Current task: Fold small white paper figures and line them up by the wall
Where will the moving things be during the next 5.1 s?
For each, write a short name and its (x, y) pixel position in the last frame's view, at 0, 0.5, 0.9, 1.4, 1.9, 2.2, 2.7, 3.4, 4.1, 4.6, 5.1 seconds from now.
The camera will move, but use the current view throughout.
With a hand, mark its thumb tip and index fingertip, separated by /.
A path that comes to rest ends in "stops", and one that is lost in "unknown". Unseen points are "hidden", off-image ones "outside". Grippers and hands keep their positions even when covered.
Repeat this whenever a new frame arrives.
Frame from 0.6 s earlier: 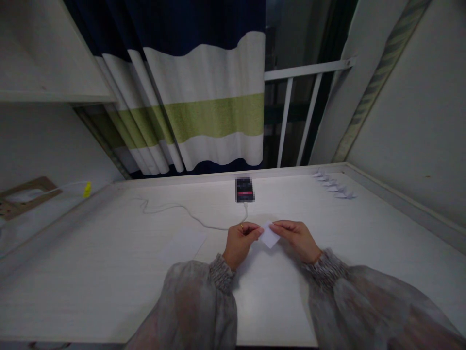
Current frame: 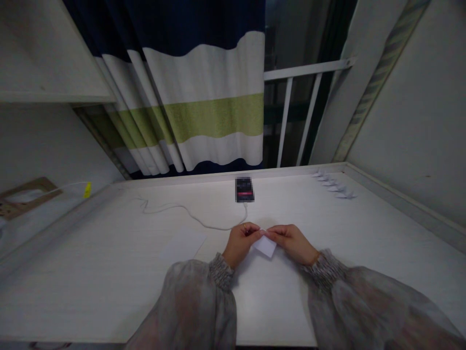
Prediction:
folded white paper: (265, 245) (264, 242) (269, 247) (264, 242) (263, 243) (267, 251) (260, 240) (267, 248) (275, 236) (271, 248) (276, 239)
left hand: (265, 232)/(262, 234) (262, 229)/(259, 232) (269, 234)/(265, 236) (262, 229)/(259, 231) (263, 228)/(259, 232) (268, 235)/(264, 238) (256, 226)/(253, 229) (266, 235)/(265, 238) (251, 222)/(255, 227) (268, 236)/(267, 240) (267, 237)/(265, 240)
right hand: (264, 233)/(266, 244) (267, 231)/(267, 239) (267, 234)/(269, 240) (270, 232)/(274, 239) (266, 232)/(267, 238) (267, 235)/(270, 241) (272, 232)/(275, 236) (266, 236)/(270, 242) (273, 227)/(276, 232) (267, 231)/(269, 235) (274, 222)/(278, 228)

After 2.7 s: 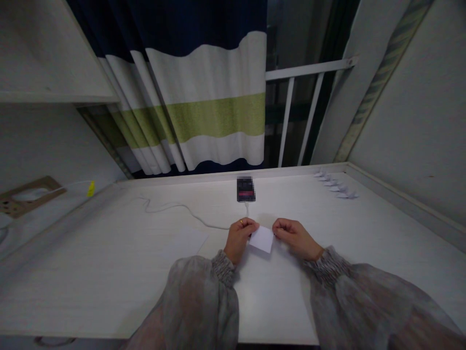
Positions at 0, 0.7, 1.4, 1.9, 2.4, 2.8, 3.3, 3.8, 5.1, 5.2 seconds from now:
folded white paper: (262, 238) (270, 246) (277, 234) (273, 246) (278, 237) (276, 242) (278, 245) (268, 240) stops
left hand: (258, 224)/(255, 228) (268, 233)/(267, 236) (253, 220)/(257, 226) (270, 234)/(269, 238) (269, 235)/(268, 238) (269, 231)/(269, 236) (273, 237)/(273, 239) (263, 229)/(264, 227) (266, 230)/(268, 234) (267, 231)/(268, 235)
right hand: (274, 230)/(277, 235) (268, 234)/(272, 240) (276, 225)/(278, 230) (270, 229)/(271, 233) (277, 220)/(280, 226) (273, 225)/(276, 231) (273, 227)/(275, 232) (267, 233)/(262, 225) (271, 229)/(269, 230) (271, 231)/(268, 230)

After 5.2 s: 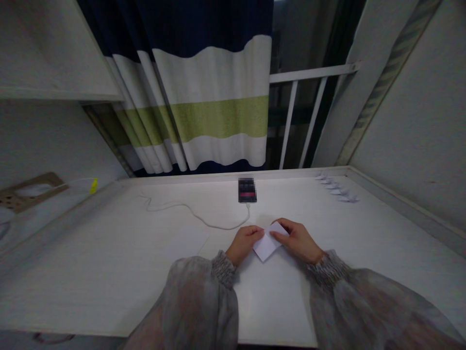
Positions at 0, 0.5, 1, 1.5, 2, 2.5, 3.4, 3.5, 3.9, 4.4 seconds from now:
right hand: (271, 233)/(269, 231) (273, 232)/(266, 231) (277, 238)/(264, 234) (278, 235)/(267, 236) (282, 237)/(265, 236) (270, 232)/(266, 237) stops

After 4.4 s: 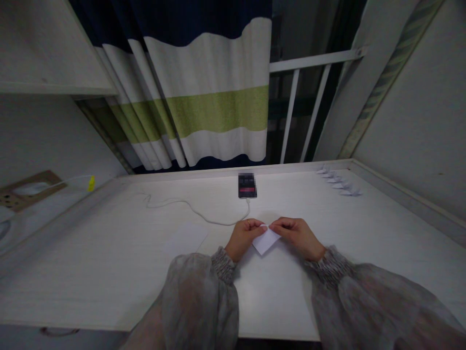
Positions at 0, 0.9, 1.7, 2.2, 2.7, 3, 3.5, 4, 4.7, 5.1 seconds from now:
folded white paper: (265, 240) (260, 235) (261, 233) (260, 231) (260, 231) (264, 239) (262, 239) (256, 231) (263, 246) (268, 240)
left hand: (270, 227)/(268, 229) (263, 224)/(260, 226) (263, 223)/(260, 224) (261, 221)/(258, 223) (260, 220)/(256, 222) (268, 226)/(265, 228) (265, 226)/(262, 227) (256, 221)/(253, 222) (268, 232)/(267, 232) (262, 227)/(262, 228)
right hand: (271, 227)/(269, 231) (271, 227)/(270, 229) (274, 222)/(272, 224) (276, 219)/(273, 224) (285, 211)/(280, 214) (270, 227)/(269, 230) (273, 227)/(270, 231) (282, 215)/(280, 220) (270, 231)/(271, 236) (277, 225)/(279, 231)

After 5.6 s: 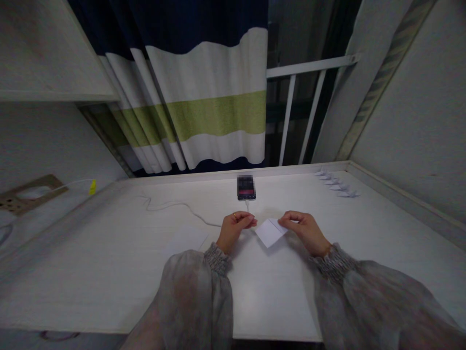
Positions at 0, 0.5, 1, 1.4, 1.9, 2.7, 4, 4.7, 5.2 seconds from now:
folded white paper: (269, 232) (263, 246) (257, 234) (260, 236) (266, 225) (273, 235) (267, 239) stops
left hand: (256, 217)/(254, 218) (267, 232)/(266, 234) (258, 221)/(255, 225) (261, 222)/(259, 225) (254, 211)/(258, 219) (269, 231)/(266, 235) (263, 226)/(262, 231) (264, 225)/(263, 228) (263, 224)/(264, 226)
right hand: (278, 221)/(282, 228) (271, 231)/(271, 239) (279, 216)/(278, 222) (269, 225)/(271, 232) (275, 227)/(269, 224) (275, 214)/(272, 213) (278, 232)/(263, 229) (284, 232)/(263, 230) (283, 231)/(262, 229)

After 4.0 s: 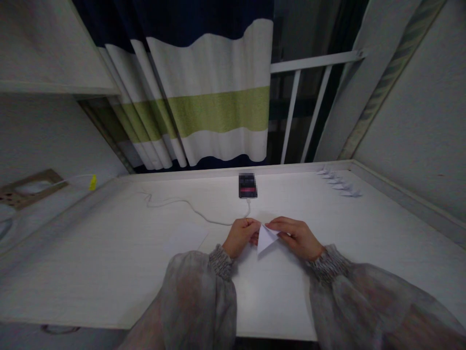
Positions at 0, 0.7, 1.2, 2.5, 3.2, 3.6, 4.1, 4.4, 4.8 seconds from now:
left hand: (263, 225)/(262, 230) (264, 225)/(263, 227) (264, 223)/(264, 225) (265, 233)/(265, 233) (268, 232)/(264, 232) (268, 232)/(264, 234) (268, 234)/(263, 232) (267, 231)/(261, 230) (266, 230)/(261, 229)
right hand: (278, 231)/(263, 228) (284, 232)/(263, 229) (283, 231)/(262, 228) (268, 233)/(268, 236) stops

